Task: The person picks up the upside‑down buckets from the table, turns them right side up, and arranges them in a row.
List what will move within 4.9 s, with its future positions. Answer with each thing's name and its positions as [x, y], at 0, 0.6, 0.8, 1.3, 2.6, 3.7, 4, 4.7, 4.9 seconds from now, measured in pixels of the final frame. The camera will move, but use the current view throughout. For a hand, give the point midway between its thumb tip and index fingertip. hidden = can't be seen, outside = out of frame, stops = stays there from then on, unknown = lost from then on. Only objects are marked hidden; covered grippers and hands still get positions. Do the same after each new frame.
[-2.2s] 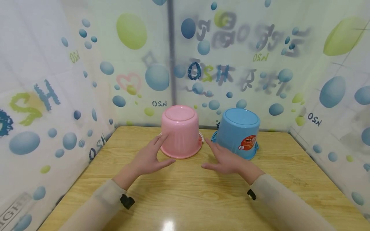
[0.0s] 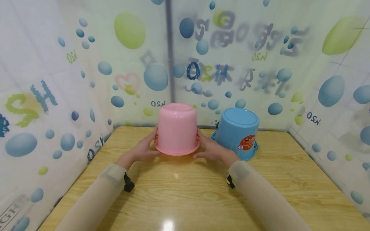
pink plastic bucket: [177, 130] [176, 127] [176, 124] [177, 122] [179, 126] [179, 122] [178, 122] [177, 125] [176, 127]
left hand: [157, 139] [157, 137] [157, 135] [157, 132] [157, 127] [153, 126] [153, 125] [152, 121] [152, 121]
right hand: [191, 141] [191, 136] [192, 135] [193, 133] [195, 129] [199, 125] [198, 123] [198, 120] [197, 120]

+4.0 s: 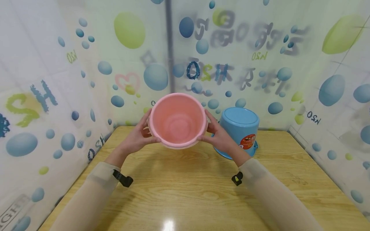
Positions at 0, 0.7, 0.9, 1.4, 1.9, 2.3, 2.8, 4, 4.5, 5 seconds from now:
pink plastic bucket: [178, 121] [177, 125] [176, 126] [176, 130] [175, 128] [174, 126] stops
left hand: [153, 124] [152, 121] [152, 121] [152, 121] [151, 119] [151, 117] [150, 116] [145, 109] [159, 108] [190, 131]
right hand: [198, 123] [198, 120] [197, 120] [195, 119] [193, 115] [193, 113] [191, 112] [196, 110] [200, 118] [210, 137]

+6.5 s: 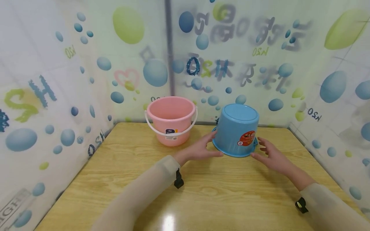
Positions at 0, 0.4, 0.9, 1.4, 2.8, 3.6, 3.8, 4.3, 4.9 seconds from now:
blue plastic bucket: [236, 131] [236, 131] [236, 131] [236, 126] [235, 118] [236, 120] [236, 123] [236, 121] [234, 123]
left hand: [217, 141] [216, 138] [216, 140] [215, 133] [213, 128] [211, 123] [211, 120] [208, 118] [206, 120]
right hand: [252, 145] [251, 145] [249, 147] [248, 143] [254, 131] [257, 125] [258, 125] [263, 123] [258, 127]

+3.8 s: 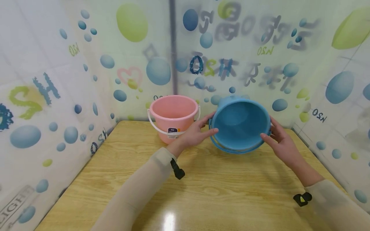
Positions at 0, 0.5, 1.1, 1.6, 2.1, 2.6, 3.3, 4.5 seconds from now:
blue plastic bucket: [240, 123] [240, 121] [238, 123] [237, 128] [238, 133] [238, 135] [237, 131] [236, 125]
left hand: [214, 120] [211, 118] [209, 120] [210, 119] [212, 121] [212, 121] [212, 118] [213, 109]
right hand: [262, 125] [268, 124] [262, 128] [262, 126] [262, 128] [263, 128] [260, 123] [259, 116]

